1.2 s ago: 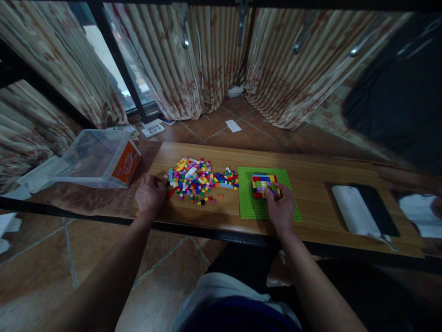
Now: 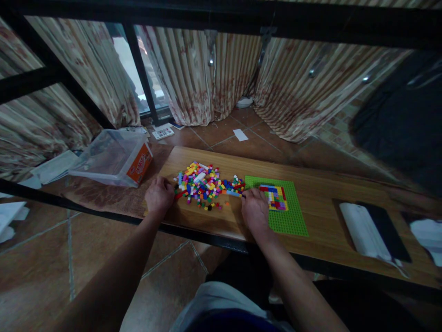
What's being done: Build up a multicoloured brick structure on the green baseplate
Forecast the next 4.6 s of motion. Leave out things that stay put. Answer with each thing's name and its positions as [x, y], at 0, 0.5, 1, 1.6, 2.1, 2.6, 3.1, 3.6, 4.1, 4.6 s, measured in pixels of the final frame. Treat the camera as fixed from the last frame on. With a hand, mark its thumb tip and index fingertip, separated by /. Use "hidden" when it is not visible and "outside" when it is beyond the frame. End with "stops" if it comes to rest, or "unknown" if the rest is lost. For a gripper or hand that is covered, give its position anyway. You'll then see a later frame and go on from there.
small yellow brick: hidden hidden hidden hidden hidden hidden hidden [248, 210] [273, 207] hidden
right hand: [245, 198]/[239, 197] [265, 216]/[260, 212] [280, 210]/[275, 206] [279, 206]/[279, 205] [278, 206]/[279, 204] [276, 208]/[276, 205] [239, 200]/[238, 196] [248, 212]/[243, 210] [276, 211]/[274, 208] [276, 210]/[275, 209]

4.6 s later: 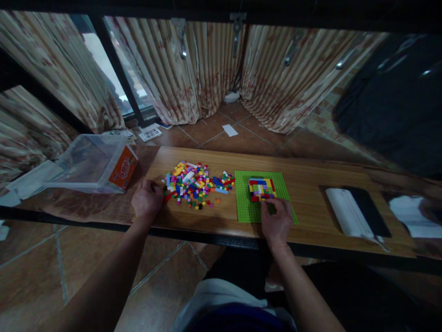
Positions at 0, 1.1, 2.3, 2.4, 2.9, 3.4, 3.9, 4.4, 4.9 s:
right hand: [266, 202]/[265, 202] [265, 195]/[269, 194] [197, 212]/[196, 207] [196, 211]/[196, 210] [220, 198]/[216, 200] [215, 196]/[210, 197] [244, 202]/[237, 196] [264, 200]/[261, 197] [261, 198]/[258, 194]

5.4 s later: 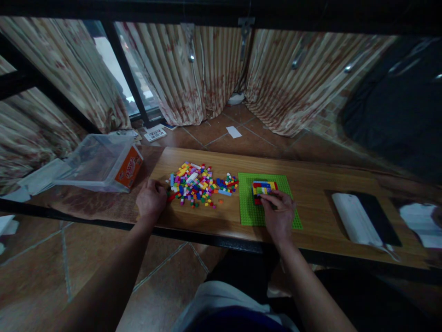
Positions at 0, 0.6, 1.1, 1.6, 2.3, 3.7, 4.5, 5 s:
right hand: [264, 197]/[261, 196] [265, 195]/[267, 191] [262, 193]/[265, 193] [281, 199]/[276, 199] [224, 204]/[220, 201] [266, 197]/[262, 201] stops

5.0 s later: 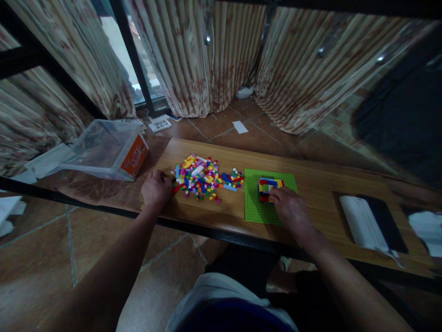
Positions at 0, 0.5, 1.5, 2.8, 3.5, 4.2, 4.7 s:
right hand: [272, 194]/[269, 200] [272, 194]/[268, 196] [272, 194]/[271, 196] [233, 207]/[228, 208] [272, 197]/[269, 198] [273, 196]/[271, 197] [273, 204]/[267, 197]

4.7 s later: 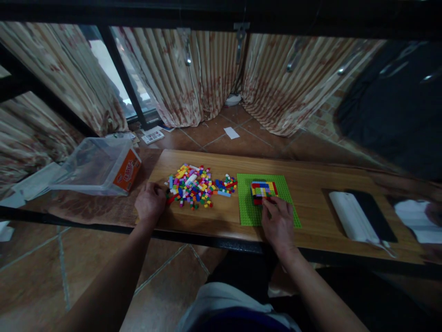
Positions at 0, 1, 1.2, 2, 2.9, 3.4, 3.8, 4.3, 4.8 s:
right hand: [266, 207]/[261, 201] [211, 207]/[210, 204] [212, 207]/[210, 207] [265, 203]/[263, 202] [265, 200]/[265, 198] [264, 195]/[267, 192] [263, 194]/[266, 192] [273, 202]/[269, 197] [214, 211]/[209, 209]

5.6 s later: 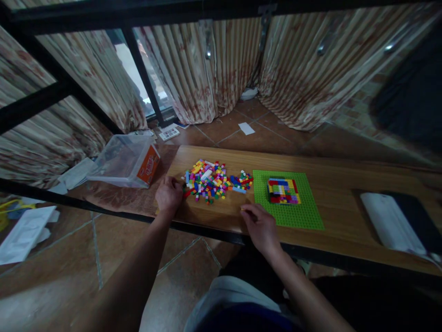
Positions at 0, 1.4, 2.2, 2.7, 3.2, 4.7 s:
right hand: [243, 211]/[239, 210] [277, 195]/[278, 197] [291, 193]/[293, 189] [279, 193]/[292, 185] [221, 203]/[216, 197] [283, 199]/[275, 199]

